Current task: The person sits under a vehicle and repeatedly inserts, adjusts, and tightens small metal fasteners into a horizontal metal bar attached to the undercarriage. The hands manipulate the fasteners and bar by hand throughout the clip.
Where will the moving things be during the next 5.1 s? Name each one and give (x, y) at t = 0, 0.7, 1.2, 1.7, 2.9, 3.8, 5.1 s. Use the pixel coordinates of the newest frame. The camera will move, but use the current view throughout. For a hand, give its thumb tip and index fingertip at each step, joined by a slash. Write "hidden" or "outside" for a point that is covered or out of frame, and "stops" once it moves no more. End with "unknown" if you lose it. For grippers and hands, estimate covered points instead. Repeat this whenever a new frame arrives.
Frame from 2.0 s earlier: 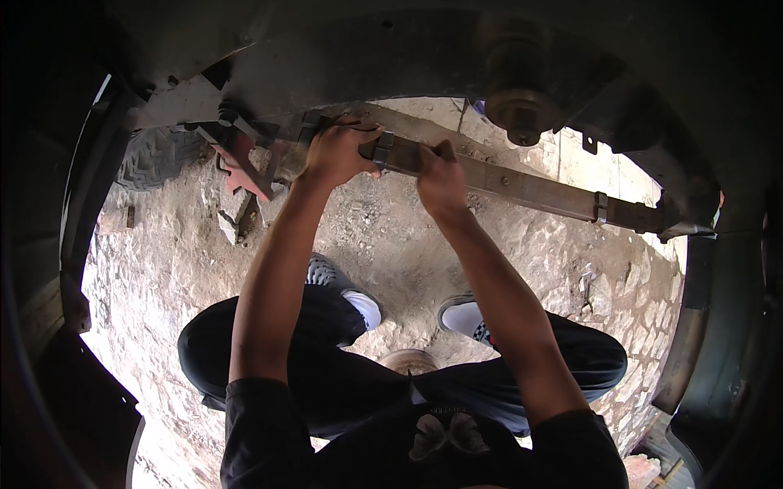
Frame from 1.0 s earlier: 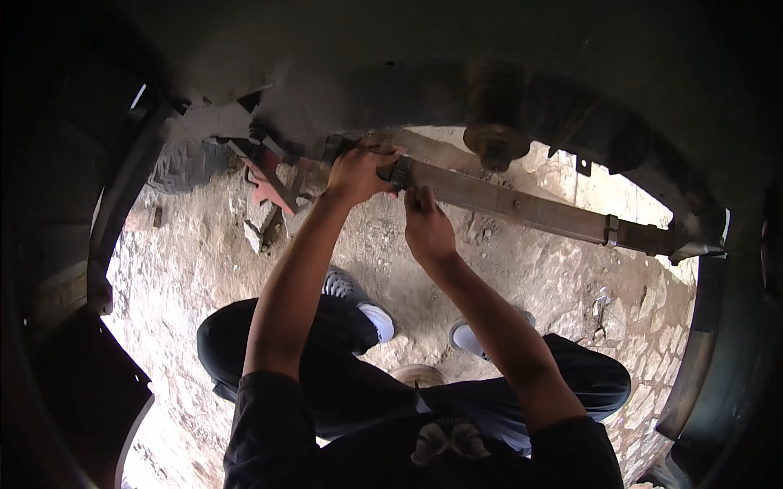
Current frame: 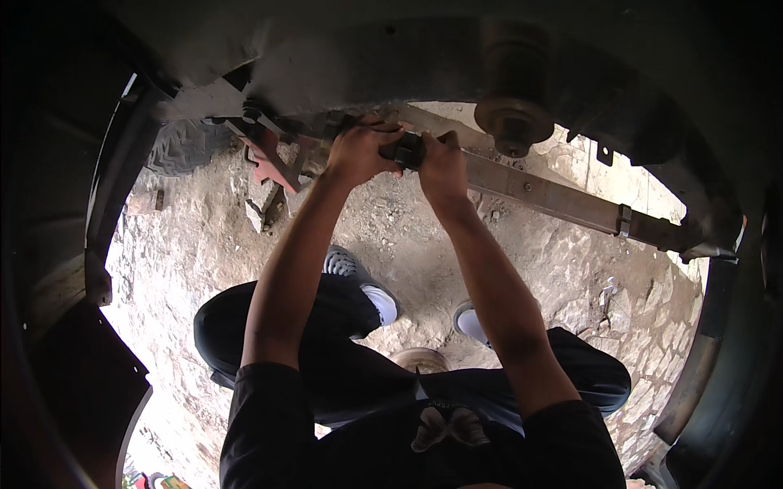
small metal fastener: (425, 137) (424, 136) (416, 149) (401, 210) (423, 141) stops
right hand: (427, 156)/(423, 140) (426, 157)/(421, 135) (423, 169)/(420, 152) (411, 223)/(408, 211) (422, 167)/(422, 147) (420, 159)/(420, 139) (418, 151)/(422, 140)

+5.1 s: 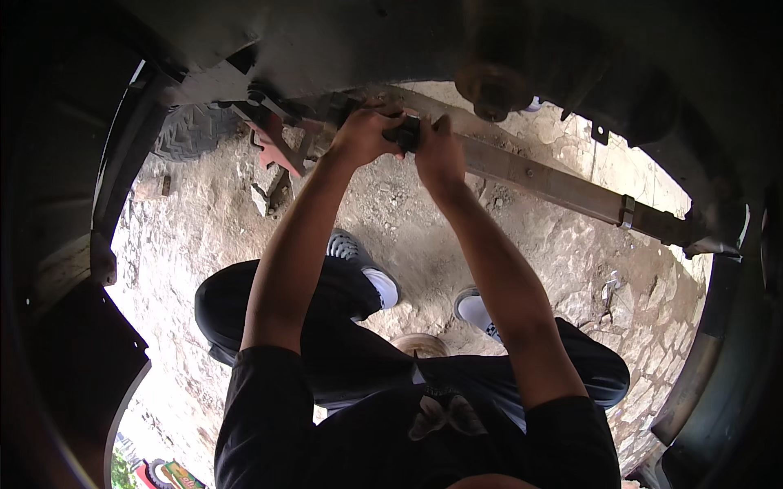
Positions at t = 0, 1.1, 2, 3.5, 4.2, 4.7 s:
small metal fastener: (425, 122) (416, 146) (466, 229) hidden hidden hidden
left hand: (398, 156)/(406, 117) (395, 151)/(400, 118) (414, 178)/(413, 162) (420, 126)/(382, 152) (416, 118)/(372, 156) (432, 133)/(375, 159)
right hand: (423, 135)/(427, 125) (417, 160)/(418, 138) (464, 236)/(466, 229) (473, 239)/(500, 218) (495, 241)/(520, 222) (504, 240)/(530, 224)

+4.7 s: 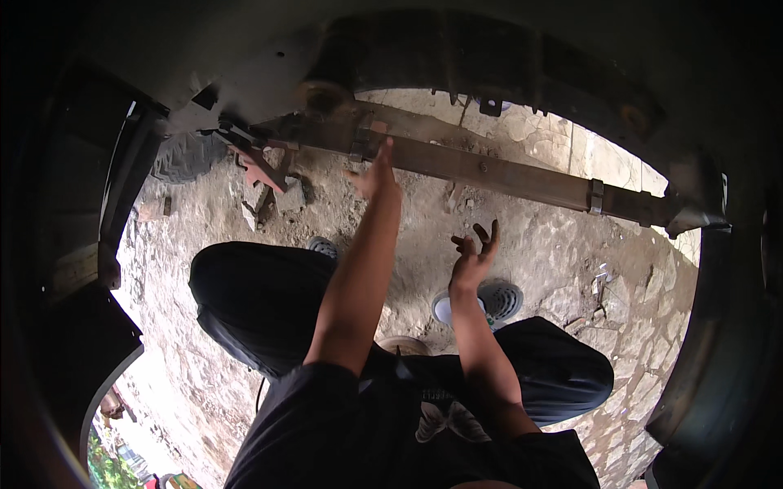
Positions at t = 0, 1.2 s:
left hand: (388, 141)/(341, 171) (388, 134)/(370, 137)

